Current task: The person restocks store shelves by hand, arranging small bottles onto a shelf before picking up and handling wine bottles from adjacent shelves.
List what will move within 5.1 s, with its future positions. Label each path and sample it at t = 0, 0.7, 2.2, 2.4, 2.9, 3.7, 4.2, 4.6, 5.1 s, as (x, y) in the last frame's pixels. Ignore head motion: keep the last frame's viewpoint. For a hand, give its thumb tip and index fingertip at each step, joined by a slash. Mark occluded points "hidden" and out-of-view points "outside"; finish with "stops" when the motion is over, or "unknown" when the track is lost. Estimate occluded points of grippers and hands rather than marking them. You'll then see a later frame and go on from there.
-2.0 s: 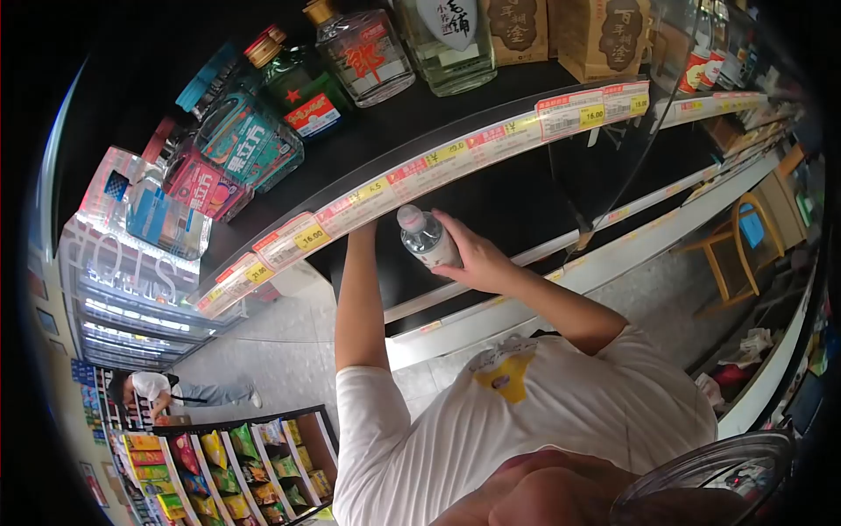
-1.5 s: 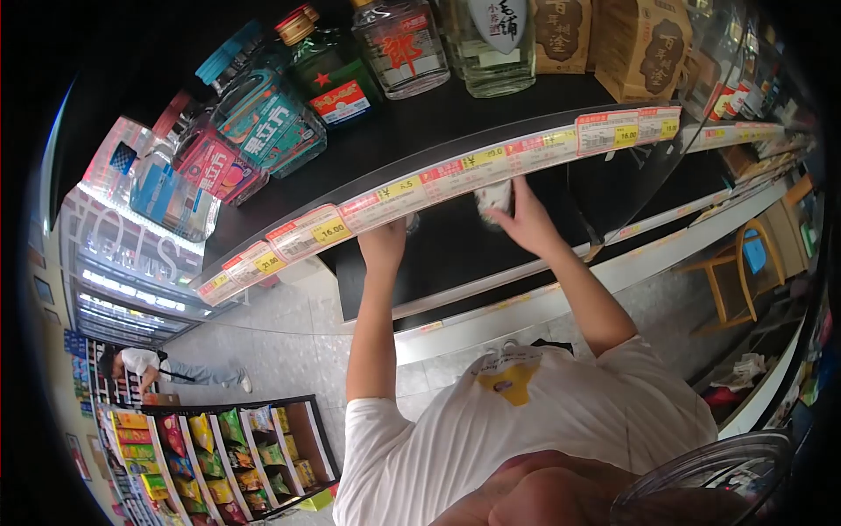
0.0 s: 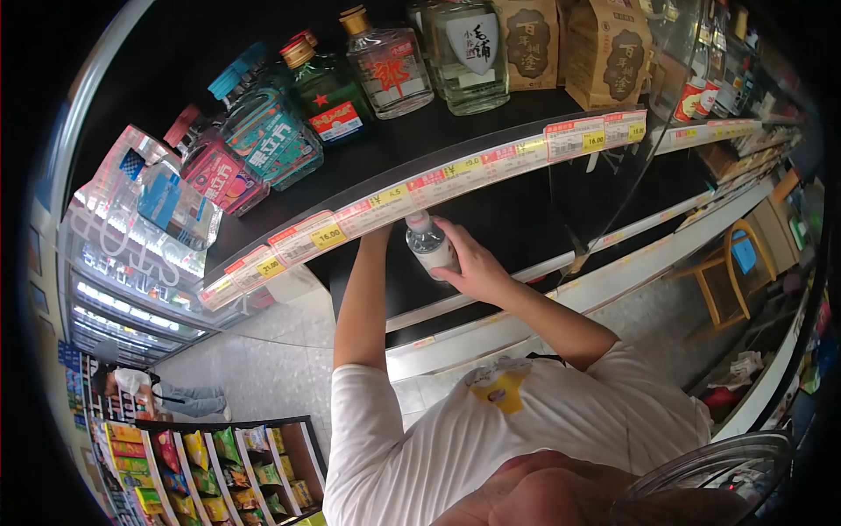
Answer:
small clear bottle with white label: hidden (387, 250) (431, 249) (432, 248) (432, 248) hidden hidden hidden hidden
small clear bottle with white label: hidden hidden hidden hidden hidden (403, 257) (433, 246) (436, 249) (432, 254)
left hand: (399, 192)/(385, 177) (399, 253)/(361, 232) (435, 259)/(392, 225) (395, 220)/(373, 200) (391, 187)/(383, 178) (418, 265)/(384, 236) (446, 259)/(414, 226) (446, 258)/(415, 217) (379, 199)/(361, 186)
right hand: (437, 271)/(436, 219) (504, 177)/(508, 159) (478, 175)/(481, 153) (457, 247)/(460, 194) (438, 275)/(439, 223) (490, 166)/(493, 152) (467, 170)/(468, 154) (481, 186)/(483, 168) (435, 279)/(437, 221)

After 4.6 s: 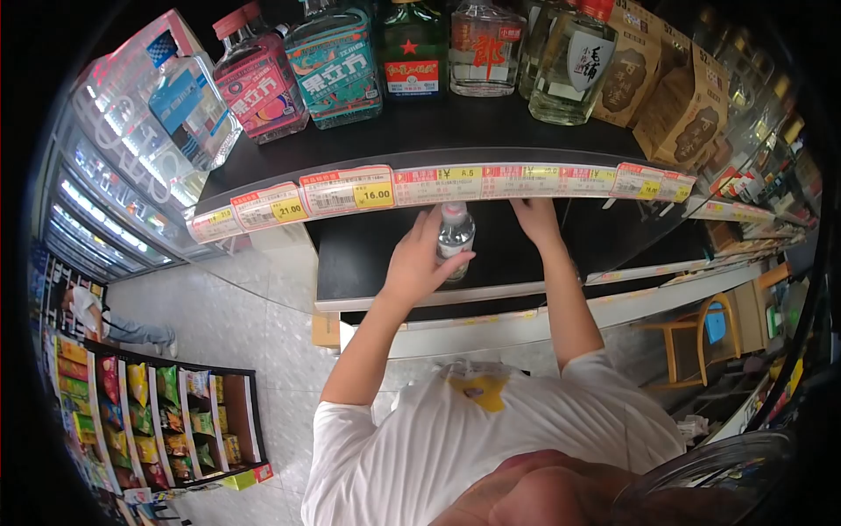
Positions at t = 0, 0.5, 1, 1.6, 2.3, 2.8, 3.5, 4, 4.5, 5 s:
small clear bottle with white label: (455, 241) (448, 244) (481, 228) hidden hidden hidden hidden hidden hidden hidden
small clear bottle with white label: hidden hidden hidden (421, 234) (451, 234) (451, 234) (500, 214) hidden hidden hidden
small clear bottle with white label: hidden hidden hidden hidden hidden hidden (402, 226) (435, 240) (465, 232) (472, 234)
left hand: (462, 253)/(443, 202) (395, 172)/(380, 153) (405, 186)/(397, 172) (436, 247)/(400, 206) (449, 252)/(417, 202) (387, 181)/(385, 167) (400, 219)/(379, 192) (448, 262)/(415, 223) (470, 261)/(443, 213) (395, 178)/(389, 165)
right hand: (506, 191)/(513, 174) (443, 270)/(463, 213) (475, 241)/(500, 195) (526, 173)/(531, 159) (484, 180)/(488, 162) (449, 258)/(471, 204) (503, 196)/(511, 179) (502, 174)/(511, 162) (497, 177)/(501, 162) (467, 257)/(488, 204)

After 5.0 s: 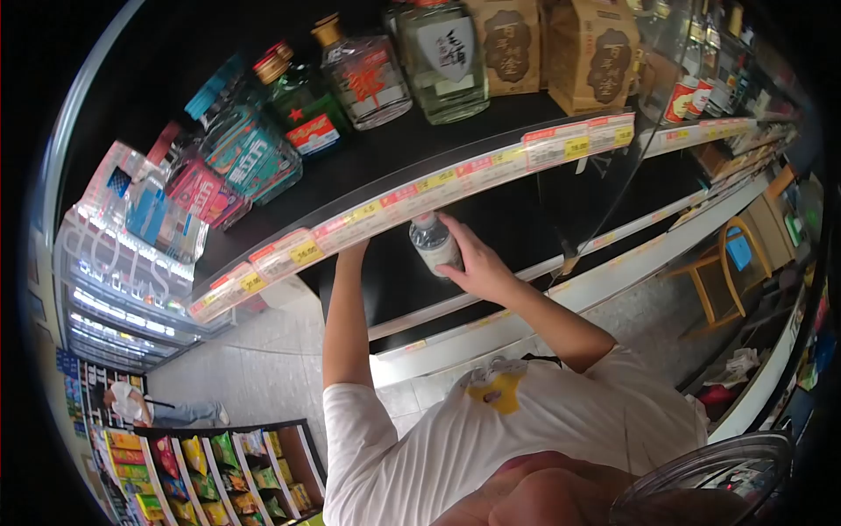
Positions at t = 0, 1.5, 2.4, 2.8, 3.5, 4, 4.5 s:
small clear bottle with white label: hidden (444, 242) (448, 241) (487, 200) hidden hidden hidden
small clear bottle with white label: hidden hidden hidden (389, 257) (434, 248) stops
left hand: (368, 210)/(360, 200) (454, 262)/(421, 230) (379, 205)/(373, 195) (398, 261)/(356, 238) (439, 266)/(400, 231) (387, 239)/(362, 211) (383, 201)/(372, 189)
right hand: (441, 267)/(442, 213) (460, 181)/(458, 164) (452, 262)/(455, 201) (484, 175)/(490, 163) (460, 171)/(462, 156) (455, 215)/(458, 189) (430, 272)/(434, 218)

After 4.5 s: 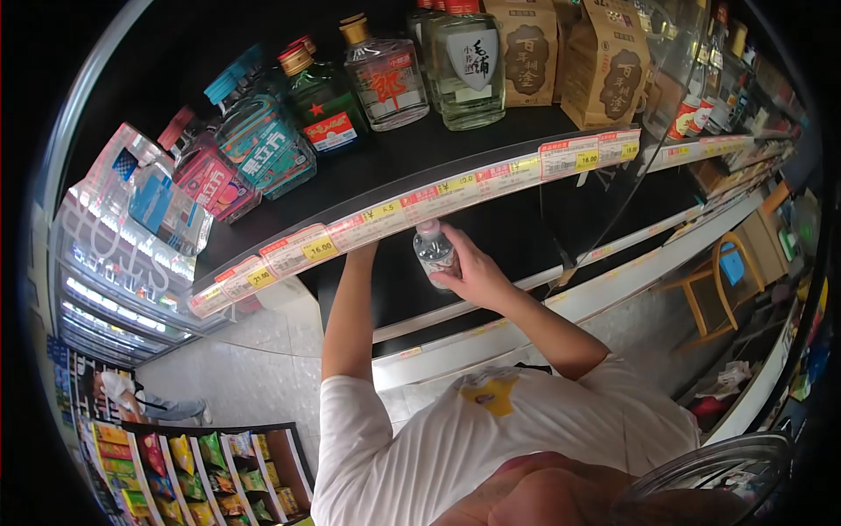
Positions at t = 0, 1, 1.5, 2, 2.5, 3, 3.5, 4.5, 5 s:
small clear bottle with blue and white label: hidden (396, 262) (443, 248) (443, 250) (446, 248) (465, 230) (502, 199) (505, 161) (506, 161)
small clear bottle with white floral label: hidden hidden hidden hidden hidden (401, 235) (387, 251) stops
left hand: (386, 206)/(376, 194) (413, 272)/(368, 243) (456, 267)/(416, 230) (390, 207)/(386, 196) (399, 193)/(393, 184) (399, 219)/(388, 205) (385, 272)/(358, 247) (391, 424)/(399, 382) (342, 498)/(349, 448)
right hand: (435, 277)/(440, 224) (472, 170)/(477, 155) (453, 238)/(448, 206) (443, 266)/(449, 215) (445, 268)/(453, 214) (461, 241)/(474, 193) (500, 174)/(505, 159) (492, 175)/(515, 138) (498, 172)/(514, 142)

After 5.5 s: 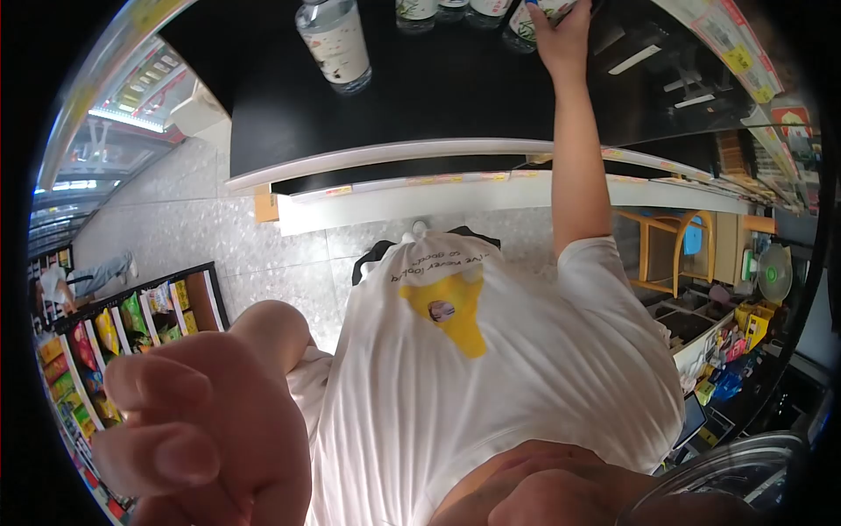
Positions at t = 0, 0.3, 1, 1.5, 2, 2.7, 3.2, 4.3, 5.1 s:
small clear bottle with blue and white label: (548, 9) (551, 11) hidden hidden hidden outside (495, 8) (512, 3) hidden
small clear bottle with white floral label: (335, 43) (335, 43) (335, 43) (335, 43) (335, 43) (338, 45) (371, 48) (454, 66) (503, 27)
small clear bottle with green and white label: (417, 12) (417, 12) (417, 12) (417, 12) (417, 12) (417, 12) (417, 12) (396, 10) (388, 77)
left hand: outside (144, 504)/(146, 512) (111, 456)/(90, 453) (162, 252)/(198, 189) (325, 46)/(254, 21) (378, 32)/(312, 12) (411, 48)/(354, 13) outside (405, 107)/(353, 52)
right hand: (537, 8)/outside (534, 4)/outside (537, 18)/outside (529, 13)/outside (521, 4)/outside (523, 2)/outside (490, 2)/outside (447, 119)/(485, 45) (503, 15)/outside

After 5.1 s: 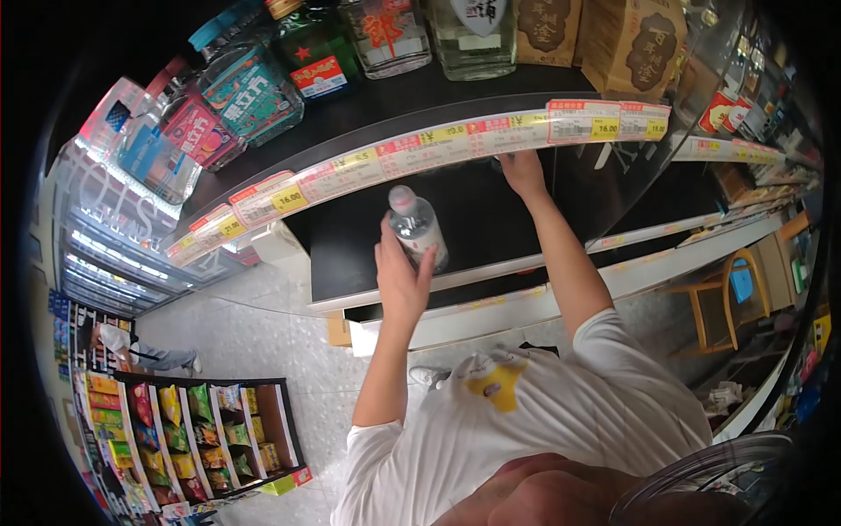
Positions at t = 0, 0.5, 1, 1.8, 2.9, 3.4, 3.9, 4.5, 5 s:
small clear bottle with green and white label: (418, 230) (451, 210) (456, 209) (473, 179) (504, 156) hidden hidden hidden hidden
small clear bottle with blue and white label: hidden hidden hidden (397, 190) (424, 218) (447, 210) (443, 211) (499, 183) (468, 191)
small clear bottle with red and white label: hidden hidden hidden hidden hidden hidden hidden (416, 193) (391, 218)
left hand: (432, 250)/(391, 215) (467, 231)/(427, 191) (385, 175)/(362, 153) (394, 174)/(377, 157) (440, 242)/(399, 203) (452, 230)/(410, 188) (416, 155)/(412, 142) (416, 176)/(382, 149) (404, 228)/(359, 196)
right hand: (497, 153)/(511, 128) (463, 168)/(469, 143) (460, 225)/(472, 168) (462, 184)/(489, 137) (499, 138)/(506, 122) (490, 188)/(496, 153) (446, 247)/(464, 192) (497, 211)/(519, 167) (468, 221)/(482, 175)

